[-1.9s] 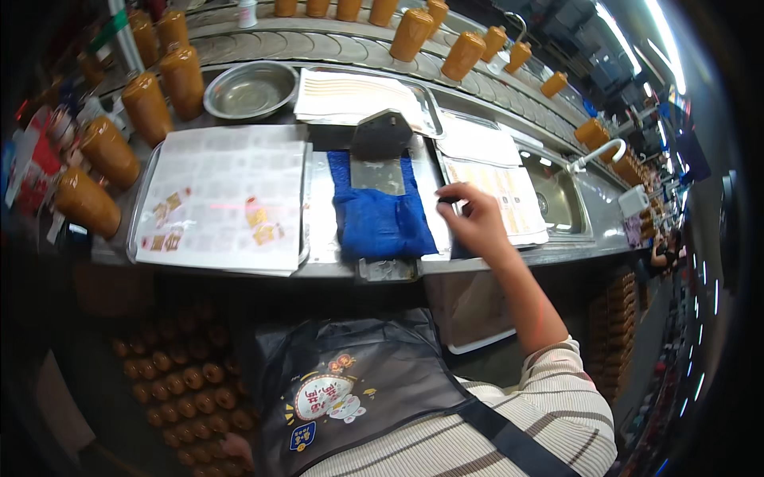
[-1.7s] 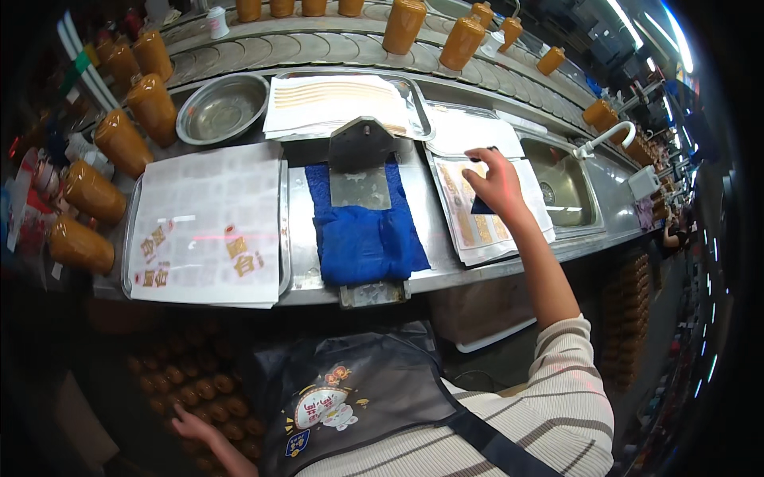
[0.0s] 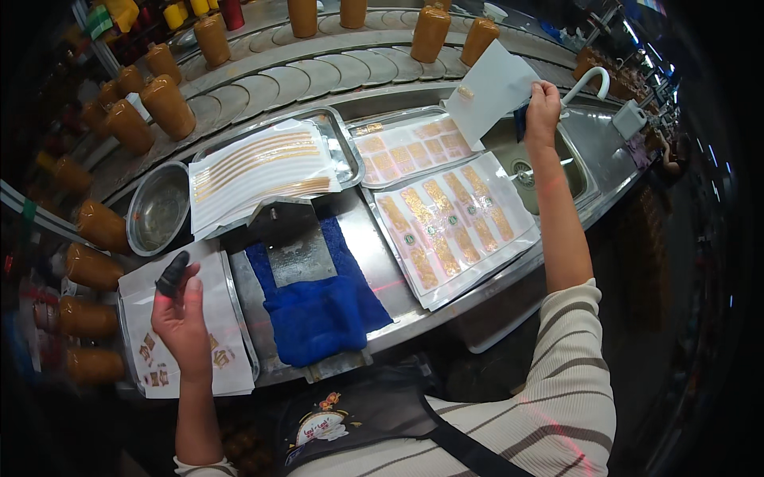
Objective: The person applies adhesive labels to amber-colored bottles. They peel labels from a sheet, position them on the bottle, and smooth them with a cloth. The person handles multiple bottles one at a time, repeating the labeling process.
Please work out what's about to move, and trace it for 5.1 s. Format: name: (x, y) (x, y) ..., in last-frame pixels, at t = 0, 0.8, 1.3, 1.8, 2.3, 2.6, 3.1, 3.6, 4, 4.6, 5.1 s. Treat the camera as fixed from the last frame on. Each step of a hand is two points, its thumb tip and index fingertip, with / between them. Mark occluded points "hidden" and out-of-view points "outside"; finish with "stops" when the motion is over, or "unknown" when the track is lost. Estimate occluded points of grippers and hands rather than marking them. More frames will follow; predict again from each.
dark blue squeegee card: (521, 123) (611, 209) (634, 273) (634, 279) (632, 280) (629, 282) (622, 288) (612, 286) (610, 286) stops
white backing sheet: (492, 92) (555, 170) (608, 235) (600, 240) (603, 238) (596, 246) (589, 252) (581, 258) stops
small square gold decal: (466, 93) (519, 175) (587, 231) (570, 244) (573, 240) (571, 252) (559, 257) (559, 257) (562, 263) (554, 267) (550, 273)
left hand: (197, 280)/(188, 256) (513, 165)/(498, 163) (520, 214)/(520, 186) (562, 244)/(550, 223) (573, 243)/(567, 228) (572, 241)/(567, 238) (555, 247)/(556, 236) (551, 246)/(548, 245) (554, 249)/(551, 244) (548, 253)/(541, 239) (557, 259)/(544, 244)
right hand: (535, 83)/(532, 82) (628, 145)/(616, 139) (652, 222)/(646, 217) (652, 229)/(646, 223) (649, 230)/(643, 224) (647, 234)/(639, 228) (641, 240)/(634, 236) (639, 252)/(637, 248) (638, 254)/(636, 250) (634, 256)/(633, 251) (634, 258)/(633, 254)

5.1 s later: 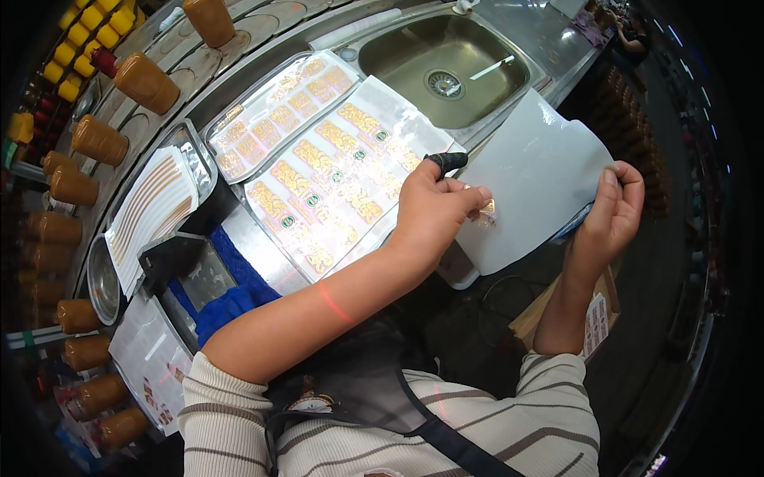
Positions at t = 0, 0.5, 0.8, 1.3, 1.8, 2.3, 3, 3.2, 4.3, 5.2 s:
dark blue squeegee card: (572, 223) (567, 220) (568, 220) (567, 222) (524, 209) (508, 239) (309, 111) (297, 118) (423, 195) (404, 203)
white backing sheet: (531, 181) (530, 185) (530, 182) (531, 204) (537, 187) hidden hidden hidden hidden hidden
small square gold decal: (483, 212) (486, 206) (478, 200) (443, 205) (381, 215) (362, 231) (267, 95) (266, 98) hidden hidden
amber ceramic bottle: hidden hidden hidden hidden hidden hidden hidden hidden (109, 139) (56, 300)
left hand: (486, 193)/(468, 172) (483, 194)/(464, 180) (475, 192)/(456, 173) (446, 186)/(430, 147) (382, 195)/(364, 151) (370, 219)/(342, 150) (209, 268)/(189, 236) (175, 312)/(155, 285) (87, 114)/(83, 128) (62, 285)/(53, 295)
right hand: (609, 173)/(606, 166) (610, 176)/(608, 168) (612, 180)/(610, 172) (598, 195)/(598, 192) (544, 186)/(546, 185) (496, 177)/(490, 158) (278, 84)/(282, 85) (279, 95)/(285, 93) (396, 133)/(400, 148) (350, 138)/(362, 153)

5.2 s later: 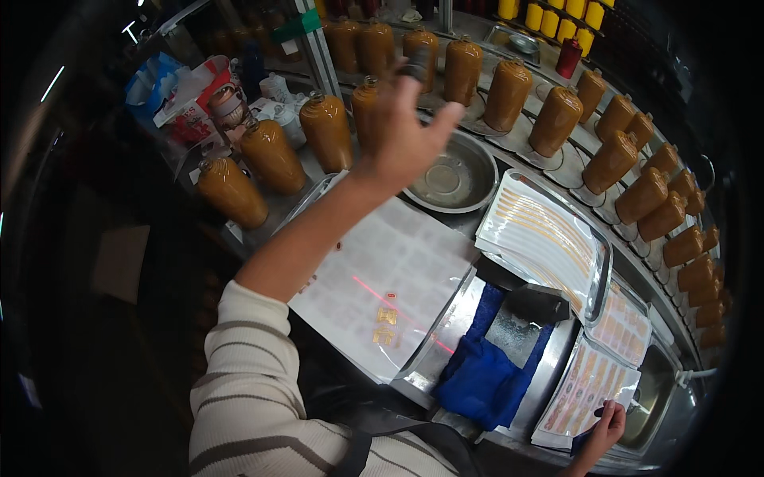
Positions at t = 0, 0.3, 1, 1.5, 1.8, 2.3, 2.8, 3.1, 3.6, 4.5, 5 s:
dark blue squeegee card: (581, 442) (578, 424) (456, 401) hidden hidden hidden hidden hidden hidden hidden (425, 377)
amber ceramic bottle: (273, 156) (272, 164) (297, 213) (421, 325) (437, 317) (449, 324) (458, 329) (456, 332) (447, 332) (434, 320) (430, 317)
gold character decal with red logo: (386, 320) (386, 320) (386, 320) (386, 320) (386, 320) (386, 320) (364, 241) (368, 233) (378, 169) (400, 293) (439, 300)
left hand: (453, 111)/(420, 82) (285, 141)/(251, 134) (291, 148)/(298, 132) (452, 301)/(440, 268) (471, 292)/(449, 257) (318, 250)/(326, 216) (371, 220)/(368, 205) (379, 210)/(371, 202) (379, 149)/(375, 146) (399, 238)/(413, 220) (458, 248)/(458, 244)
right hand: (614, 401)/(605, 407) (605, 379)/(597, 387) (428, 378)/(478, 322) (377, 381)/(452, 337) (395, 371)/(466, 323) (399, 367)/(476, 328) (404, 369)/(481, 333) (406, 372)/(478, 331) (399, 368)/(475, 332) (414, 386)/(464, 325) (442, 314)/(478, 298)

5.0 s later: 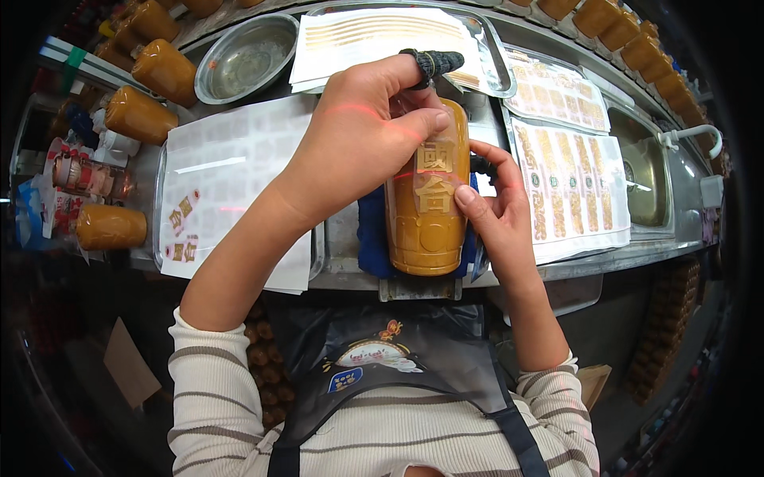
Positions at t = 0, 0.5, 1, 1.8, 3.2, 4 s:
left hand: (443, 115)/(435, 108) (438, 119)/(435, 112) (403, 117)/(383, 84) (436, 210)/(406, 160) (436, 211)/(411, 162) (439, 213)/(410, 155)
right hand: (457, 189)/(470, 145) (453, 201)/(470, 151) (463, 194)/(472, 150) (461, 196)/(470, 138) (448, 192)/(443, 123) (449, 196)/(444, 122)

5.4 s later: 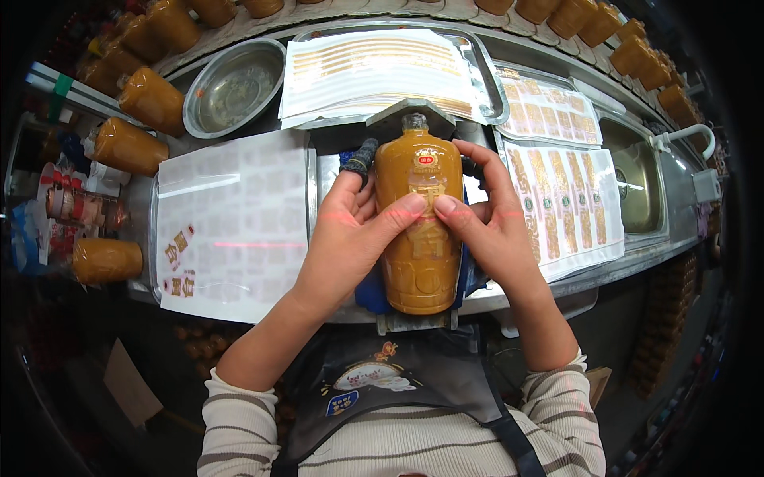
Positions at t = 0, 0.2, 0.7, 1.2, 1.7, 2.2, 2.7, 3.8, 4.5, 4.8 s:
dark blue squeegee card: (476, 278) (480, 256) (476, 254) (476, 242) (479, 242) (481, 298) (474, 291) (475, 271) stops
left hand: (415, 198)/(395, 161) (421, 173)/(398, 147) (423, 161)/(403, 146) (419, 149)/(406, 143) (440, 147)/(405, 143) (424, 249)/(380, 221) (415, 228)/(388, 192) (422, 209)/(386, 165) (442, 178)/(404, 149) (442, 191)/(393, 168)
right hand: (440, 200)/(456, 150) (439, 171)/(452, 141) (434, 169)/(450, 146) (443, 152)/(447, 146) (446, 159)/(451, 142) (450, 238)/(466, 177) (450, 224)/(466, 175) (455, 198)/(468, 163) (443, 193)/(461, 161) (445, 200)/(462, 162)

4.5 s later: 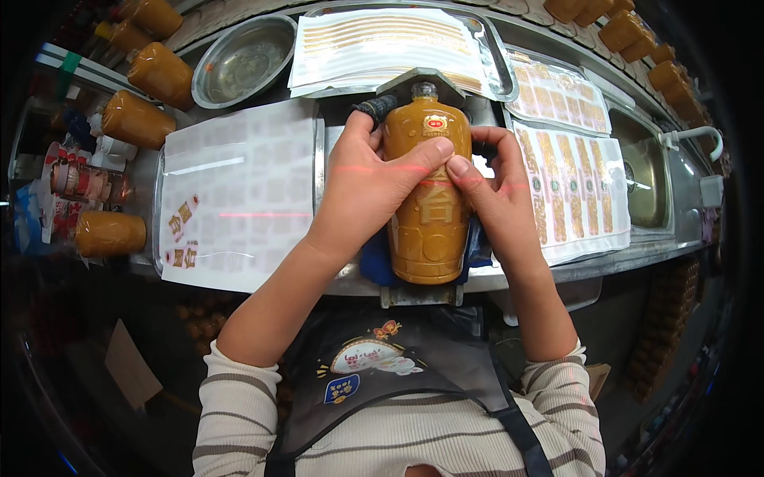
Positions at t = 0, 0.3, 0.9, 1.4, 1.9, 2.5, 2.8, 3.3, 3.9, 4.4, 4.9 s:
dark blue squeegee card: (479, 244) (479, 245) (479, 259) (488, 264) (486, 263) (512, 213) (495, 196) (500, 182) (496, 199) stops
left hand: (450, 142)/(412, 117) (449, 154)/(400, 135) (436, 171)/(394, 157) (425, 207)/(385, 188) (430, 210)/(392, 180) (451, 189)/(406, 149) (433, 169)/(400, 141) (437, 145)/(406, 122) (433, 200)/(410, 164) (418, 199)/(385, 181) (428, 151)/(391, 151)
right hand: (451, 160)/(468, 133) (452, 167)/(470, 135) (451, 186)/(469, 142) (462, 201)/(467, 154) (460, 205)/(468, 153) (534, 158)/(508, 155) (487, 190)/(511, 148) (494, 168)/(515, 151) (489, 186)/(507, 171) stops

